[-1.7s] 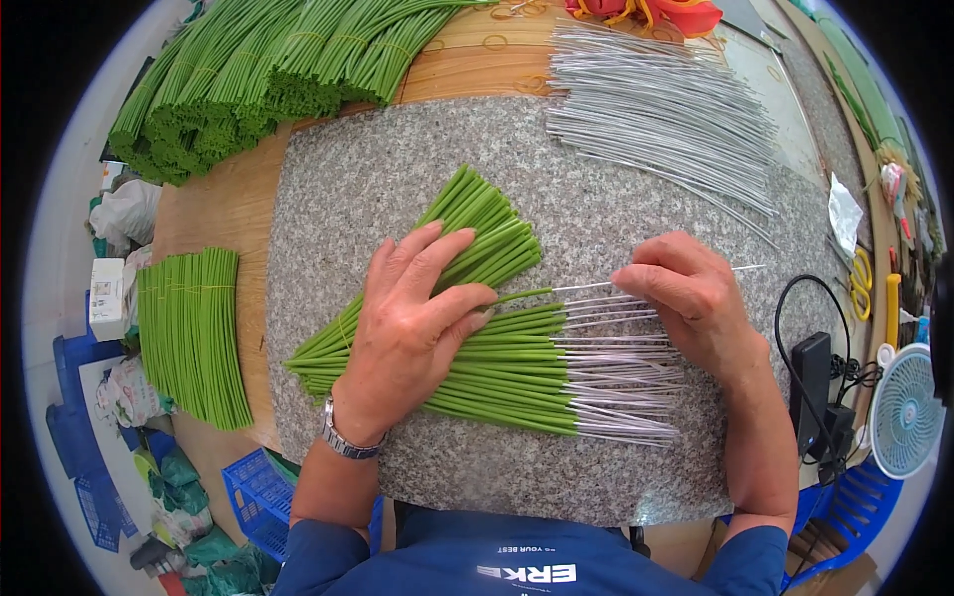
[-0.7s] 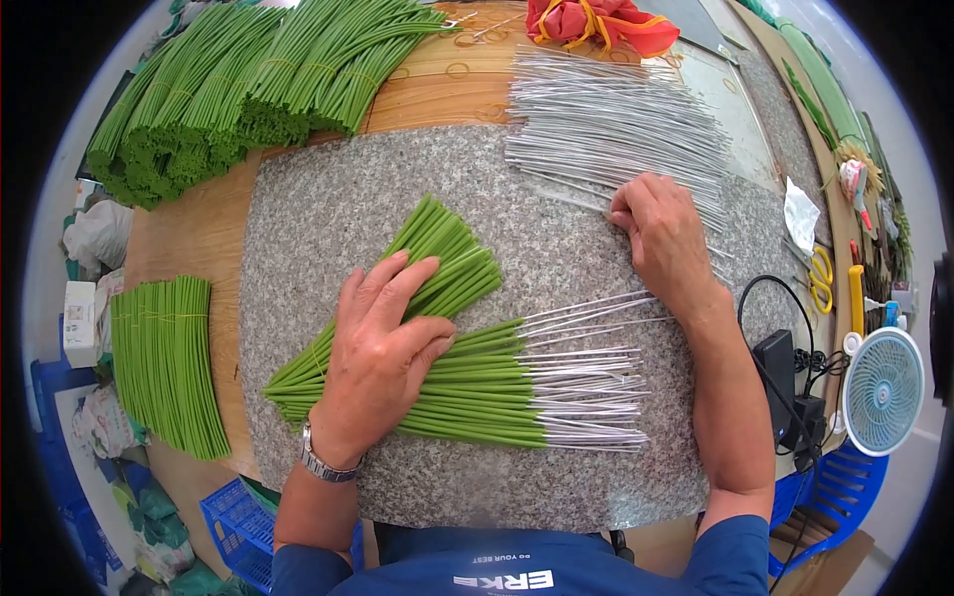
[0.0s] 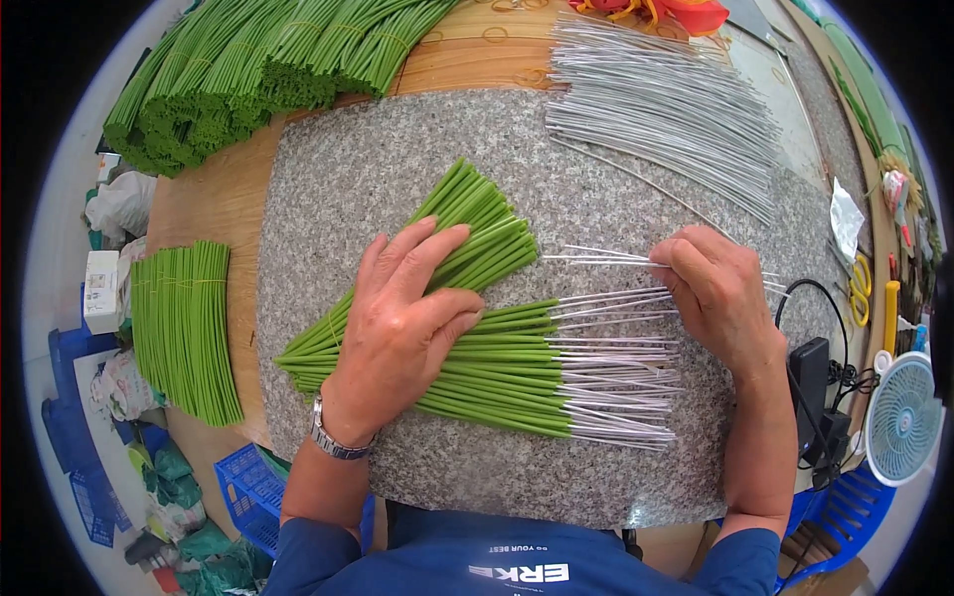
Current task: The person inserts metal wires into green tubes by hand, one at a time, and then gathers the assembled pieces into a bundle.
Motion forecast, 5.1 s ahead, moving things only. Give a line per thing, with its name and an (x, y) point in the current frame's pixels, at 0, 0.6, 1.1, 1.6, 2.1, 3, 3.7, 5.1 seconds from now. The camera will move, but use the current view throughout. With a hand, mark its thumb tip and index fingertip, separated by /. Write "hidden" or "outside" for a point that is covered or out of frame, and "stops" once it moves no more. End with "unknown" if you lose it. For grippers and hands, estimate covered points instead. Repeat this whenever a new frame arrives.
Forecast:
small bunch of metal wires: (663, 264) (660, 264) (661, 275) (648, 294) (642, 290) (652, 273) (637, 283) (655, 273)
right hand: (659, 268)/(665, 262) (654, 269)/(655, 265) (656, 284)/(659, 282) (627, 306)/(625, 293) (628, 300)/(624, 286) (637, 282)/(628, 271) (607, 318)/(600, 303) (645, 286)/(633, 276)

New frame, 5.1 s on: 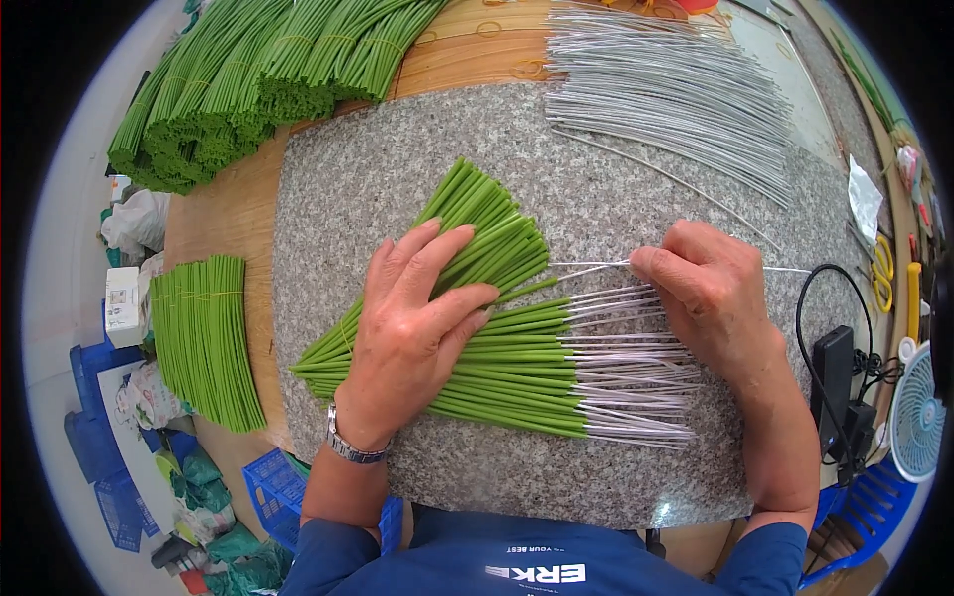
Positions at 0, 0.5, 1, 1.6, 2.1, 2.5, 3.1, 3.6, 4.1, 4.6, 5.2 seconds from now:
small bunch of metal wires: (671, 264) (647, 298) hidden hidden hidden hidden hidden hidden hidden hidden hidden
thin metal wire: (674, 177) (674, 177) (674, 185) (685, 241) (674, 247) (667, 253) (630, 279) hidden hidden hidden hidden
thin metal wire: hidden hidden hidden hidden hidden hidden hidden (677, 185) (684, 225) (678, 237) (644, 259)
green tube: hidden hidden hidden hidden (437, 299) (442, 302) (443, 320) hidden hidden hidden hidden
right hand: (661, 278)/(647, 268) (590, 327)/(560, 299) (678, 189)/(689, 183) (697, 244)/(694, 239) (693, 253)/(683, 246) (672, 261)/(662, 255) (638, 190)/(628, 157) (671, 189)/(675, 185) (692, 232)/(672, 220) (684, 244)/(662, 236) (647, 277)/(621, 268)

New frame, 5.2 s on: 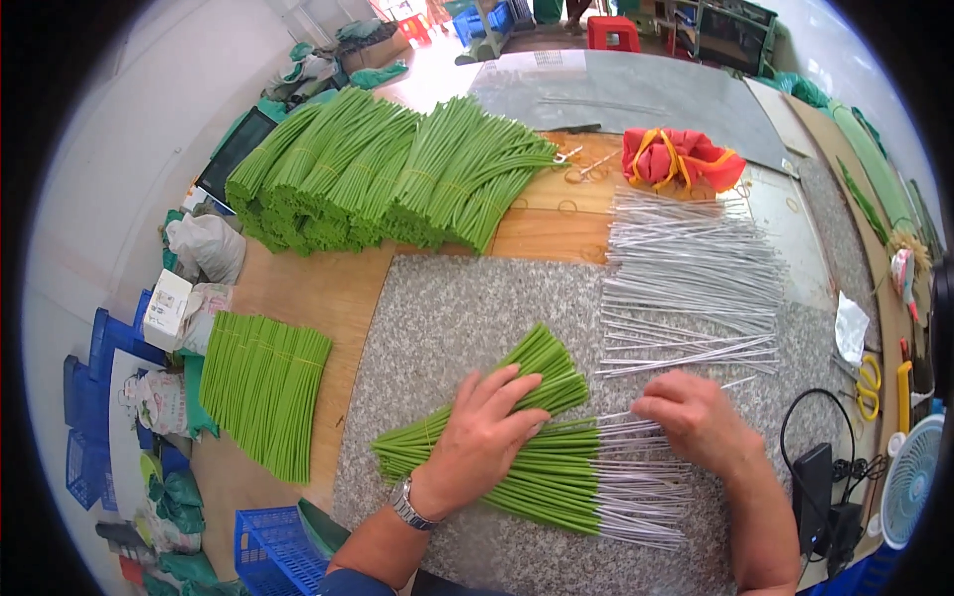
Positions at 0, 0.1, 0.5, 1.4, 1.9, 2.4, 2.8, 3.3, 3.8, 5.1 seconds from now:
thin metal wire: (656, 405) (649, 410) (645, 427) hidden hidden hidden hidden hidden hidden hidden
small bunch of metal wires: hidden hidden hidden (685, 359) (694, 372) (686, 383) (684, 384) (683, 384) (672, 403) (684, 402)
right hand: (657, 419)/(638, 412) (638, 428)/(617, 418) (608, 450)/(588, 436) (677, 356)/(679, 356) (688, 372)/(690, 369) (681, 389)/(681, 385) (679, 390)/(677, 386) (680, 391)/(676, 385) (649, 415)/(651, 411) (667, 405)/(670, 400)

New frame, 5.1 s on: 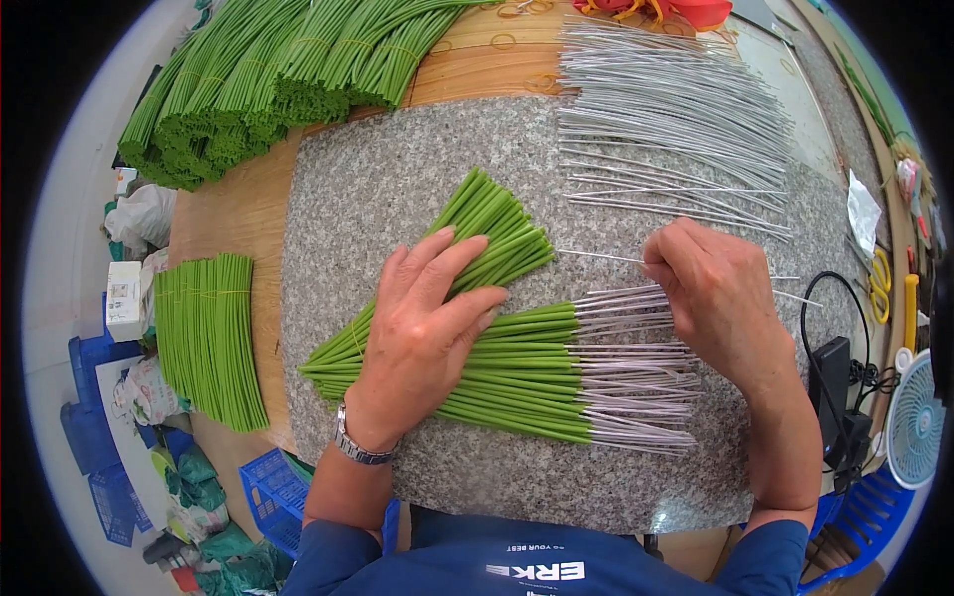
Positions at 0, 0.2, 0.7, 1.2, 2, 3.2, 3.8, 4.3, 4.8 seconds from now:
small bunch of metal wires: (686, 268) (685, 270) (683, 264) (671, 291) hidden hidden hidden hidden hidden
thin metal wire: hidden hidden hidden hidden (692, 282) (694, 283) (676, 271) (676, 277) (686, 273)
right hand: (663, 270)/(668, 265) (656, 272)/(661, 268) (661, 267)/(661, 265) (613, 314)/(608, 307) (667, 276)/(665, 274) (655, 281)/(666, 276) (642, 277)/(636, 266) (635, 287)/(627, 279) (626, 298)/(618, 287)

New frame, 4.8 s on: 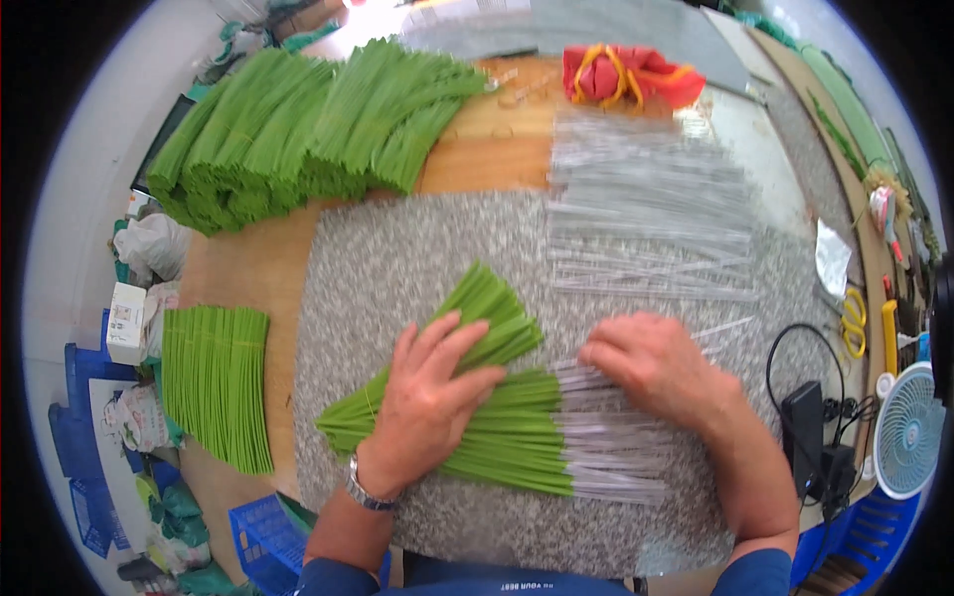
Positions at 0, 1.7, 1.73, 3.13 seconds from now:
small bunch of metal wires: hidden (655, 285) (655, 287) (654, 350)
right hand: (603, 369)/(596, 360) (663, 277)/(661, 275) (663, 279)/(659, 276) (652, 360)/(646, 350)

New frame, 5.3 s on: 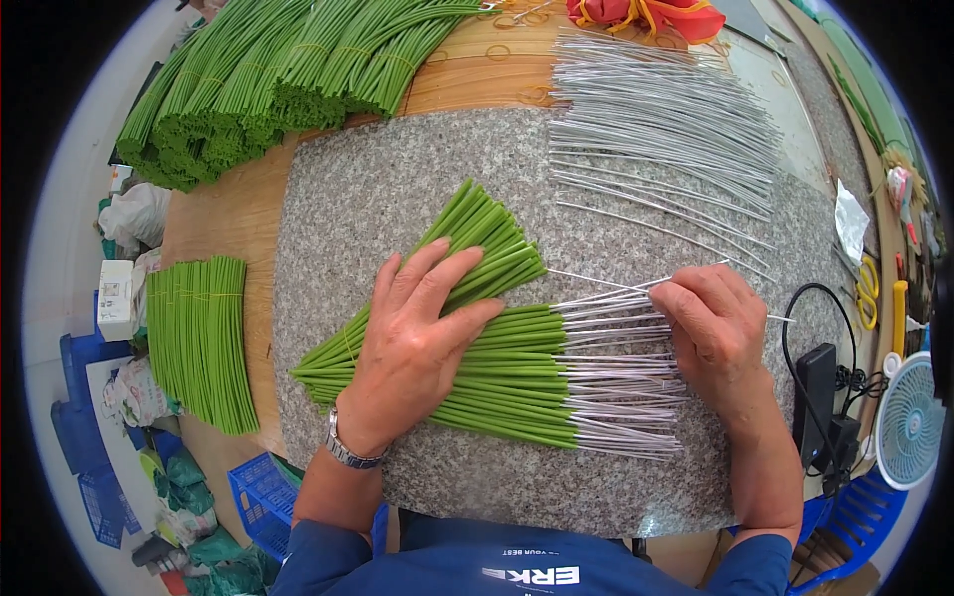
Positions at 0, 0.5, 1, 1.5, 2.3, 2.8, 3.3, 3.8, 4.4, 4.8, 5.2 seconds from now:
thin metal wire: (666, 231) (666, 231) (666, 231) (655, 254) (669, 278) (648, 285) (631, 268) hidden hidden hidden hidden
small bunch of metal wires: hidden hidden hidden hidden hidden (669, 206) (668, 205) (653, 230) (669, 293) stops
left hand: (471, 327)/(491, 306) (475, 324)/(496, 301) (472, 328)/(492, 306) (471, 327)/(494, 297) (469, 328)/(492, 302) (466, 327)/(489, 299) (468, 323)/(488, 286) (472, 327)/(492, 301) stops
right hand: (672, 307)/(662, 292) (658, 304)/(641, 294) (641, 234)/(648, 224) (646, 250)/(653, 247) (649, 287)/(634, 278) (621, 268)/(611, 254) (675, 212)/(676, 208) (666, 241)/(659, 232) (681, 303)/(673, 289) (678, 303)/(665, 292) (672, 308)/(664, 292)

